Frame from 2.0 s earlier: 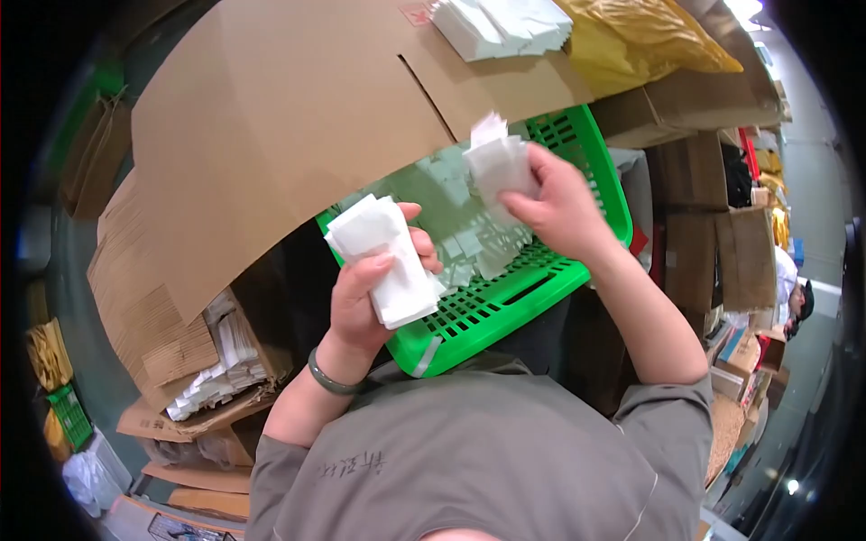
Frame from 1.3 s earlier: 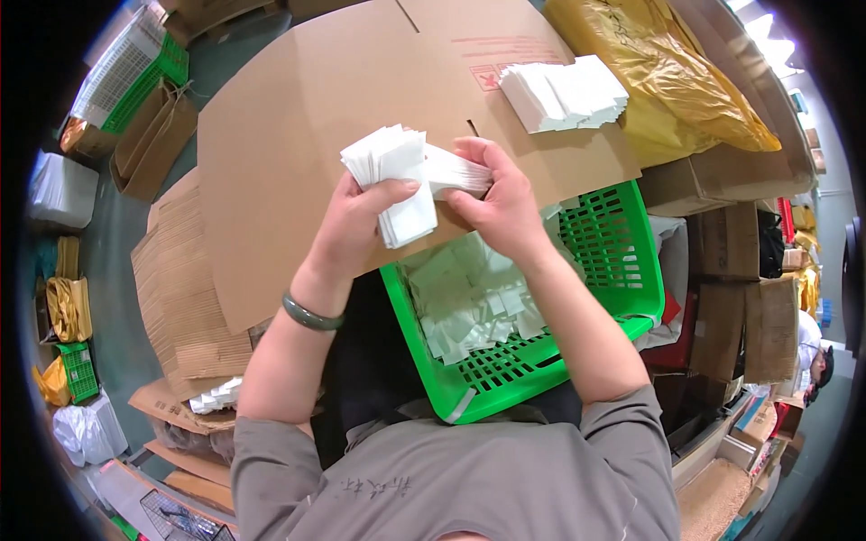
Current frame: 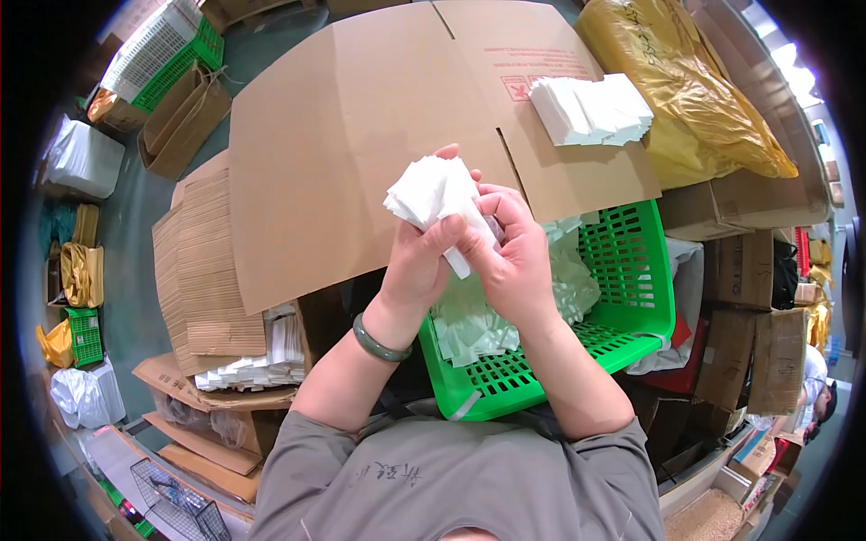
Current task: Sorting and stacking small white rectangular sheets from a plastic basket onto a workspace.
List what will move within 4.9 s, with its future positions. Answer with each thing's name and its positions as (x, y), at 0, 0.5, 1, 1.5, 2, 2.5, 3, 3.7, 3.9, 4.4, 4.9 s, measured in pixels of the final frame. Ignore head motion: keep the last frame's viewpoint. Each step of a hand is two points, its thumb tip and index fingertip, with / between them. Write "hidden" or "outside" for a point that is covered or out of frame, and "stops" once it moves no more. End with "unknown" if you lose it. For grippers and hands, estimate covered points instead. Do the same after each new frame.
stack of white sheets: (438, 203) (449, 203) (460, 191) (458, 165) (448, 162) (449, 165) (447, 168) (470, 152) (490, 156) (538, 13) (510, 25)
left hand: (454, 213)/(453, 154) (439, 209)/(443, 137) (430, 204)/(452, 170) (444, 184)/(457, 122) (442, 199)/(431, 111) (437, 193)/(440, 122) (435, 190)/(445, 137) (467, 205)/(456, 136) (485, 179)/(482, 152) (537, 10)/(535, 16) (516, 24)/(502, 27)
right hand: (452, 227)/(466, 218) (447, 230)/(454, 194) (475, 208)/(479, 175) (458, 172)/(476, 123) (528, 122)/(480, 110) (476, 128)/(481, 106) (460, 196)/(460, 126) (481, 183)/(488, 170) (502, 190)/(507, 180) (578, 231)/(583, 219) (568, 204)/(550, 210)

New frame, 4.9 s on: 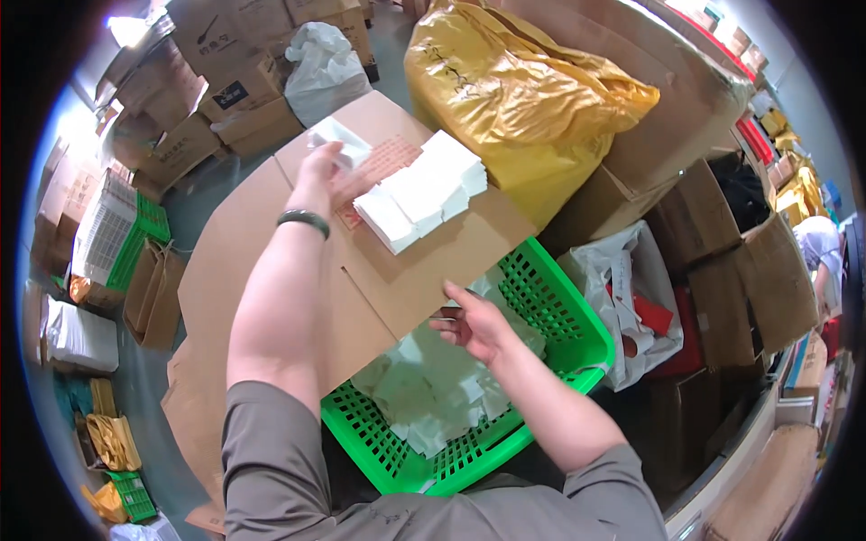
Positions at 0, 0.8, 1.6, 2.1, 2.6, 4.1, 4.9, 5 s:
stack of white sheets: (340, 142) (380, 131) (438, 130) hidden hidden hidden (348, 222) (348, 222)
stack of white sheets: hidden hidden hidden hidden hidden (378, 394) (403, 397) (400, 398)
left hand: (340, 141)/(338, 145) (379, 128)/(380, 133) (439, 122)/(433, 138) (388, 363)/(393, 346) (369, 403)/(366, 395) (369, 394)/(387, 357) (407, 395)/(424, 378) (406, 394)/(424, 377)
right hand: (452, 286)/(446, 295) (441, 289)/(428, 291) (441, 294)/(433, 298) (433, 341)/(436, 321) (442, 358)/(459, 335) (445, 428)/(418, 408) (482, 454)/(448, 434) (471, 456)/(437, 441)

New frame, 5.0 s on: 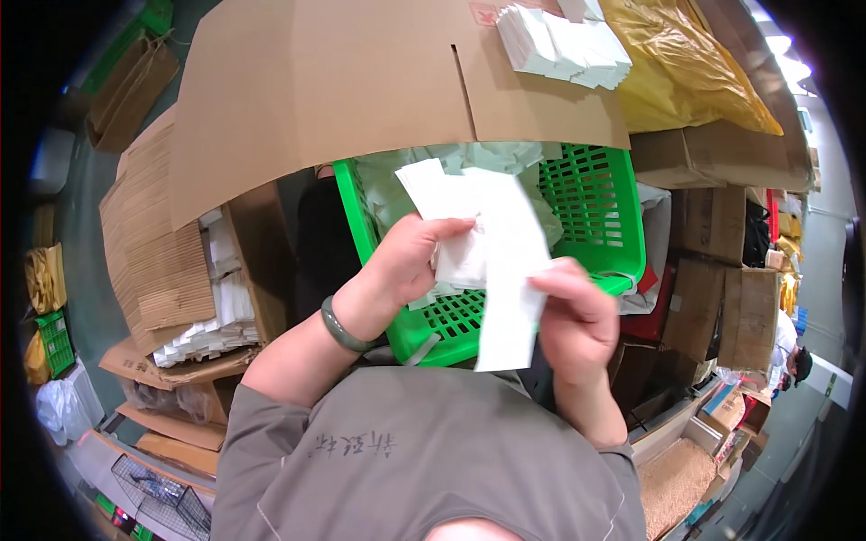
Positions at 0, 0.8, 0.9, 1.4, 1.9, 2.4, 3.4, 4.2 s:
stack of white sheets: (449, 220) (456, 218) (457, 217) (453, 212) (454, 209) (366, 184) (423, 186) (418, 173)
left hand: (466, 216)/(485, 207) (457, 198)/(488, 197) (453, 188)/(488, 192) (412, 170)/(463, 173) (455, 197)/(478, 192) (358, 172)/(393, 140) (432, 166)/(454, 168) (407, 164)/(433, 140)
right hand: (546, 311)/(534, 278) (484, 241)/(497, 251) (480, 235)/(498, 247) (479, 237)/(479, 228) (462, 236)/(474, 196) (462, 218)/(480, 194) (524, 215)/(507, 180) (481, 255)/(487, 250)

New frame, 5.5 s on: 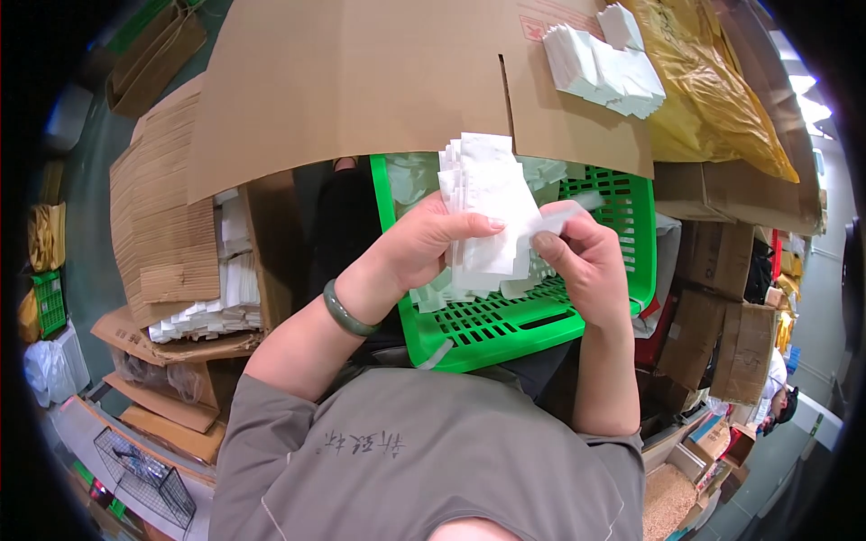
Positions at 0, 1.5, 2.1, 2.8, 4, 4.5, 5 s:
stack of white sheets: (484, 210) (467, 187) (463, 186) (466, 181) (441, 181) (456, 190) (460, 191)
left hand: (497, 222)/(511, 196) (470, 174)/(493, 173) (453, 170)/(484, 169) (473, 180)/(494, 172) (456, 179)/(464, 153) (464, 186)/(480, 170) (475, 188)/(487, 173)
right hand: (534, 241)/(528, 237) (505, 219)/(495, 234) (503, 218)/(493, 234) (488, 231)/(493, 241) (527, 249)/(525, 241) (536, 277)/(520, 261) (529, 240)/(516, 241)

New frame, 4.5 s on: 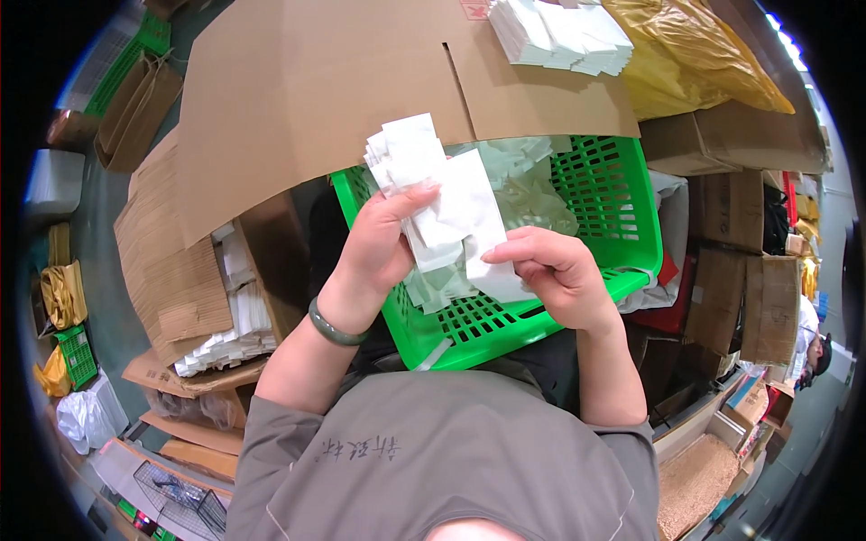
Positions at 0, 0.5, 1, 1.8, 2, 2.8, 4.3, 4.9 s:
stack of white sheets: (422, 189) (425, 190) (427, 188) (415, 179) (416, 187) (370, 189) (404, 184) (412, 183)
left hand: (428, 183)/(445, 164) (437, 184)/(451, 166) (441, 186)/(452, 165) (423, 170)/(450, 163) (429, 173)/(448, 159) (338, 168)/(386, 136) (419, 172)/(431, 157) (427, 174)/(441, 162)
right hand: (520, 264)/(494, 250) (504, 226)/(494, 230) (545, 197)/(555, 168) (456, 198)/(471, 178) (441, 208)/(450, 172) (486, 227)/(492, 208) (527, 226)/(521, 210) (523, 183)/(498, 185)

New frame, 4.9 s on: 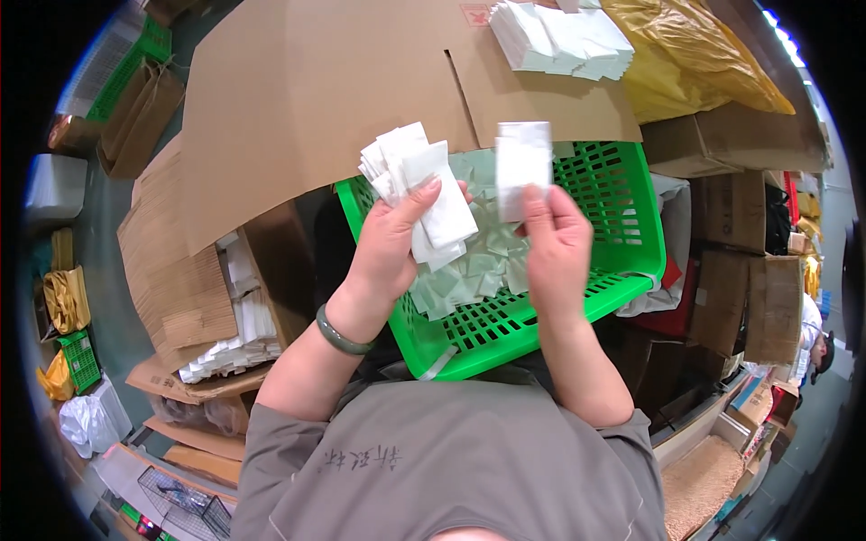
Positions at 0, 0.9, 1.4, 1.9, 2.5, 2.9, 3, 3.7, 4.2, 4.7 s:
stack of white sheets: (419, 192) (369, 207) (382, 201) (429, 196) (302, 237) (295, 249) (300, 242) (377, 234) (429, 222) (407, 192)
left hand: (435, 183)/(449, 171) (321, 209)/(384, 156) (349, 196)/(400, 155) (411, 181)/(443, 167) (264, 241)/(301, 171) (265, 247)/(298, 192) (272, 240)/(304, 189) (400, 239)/(405, 209) (434, 227)/(449, 197) (414, 205)/(396, 143)
right hand: (530, 192)/(506, 194) (461, 191)/(471, 189) (449, 189)/(459, 186) (470, 221)/(476, 192) (437, 226)/(443, 232) (411, 220)/(420, 213) (414, 219)/(418, 209) (510, 250)/(498, 215) (460, 242)/(488, 194) (448, 223)/(441, 195)

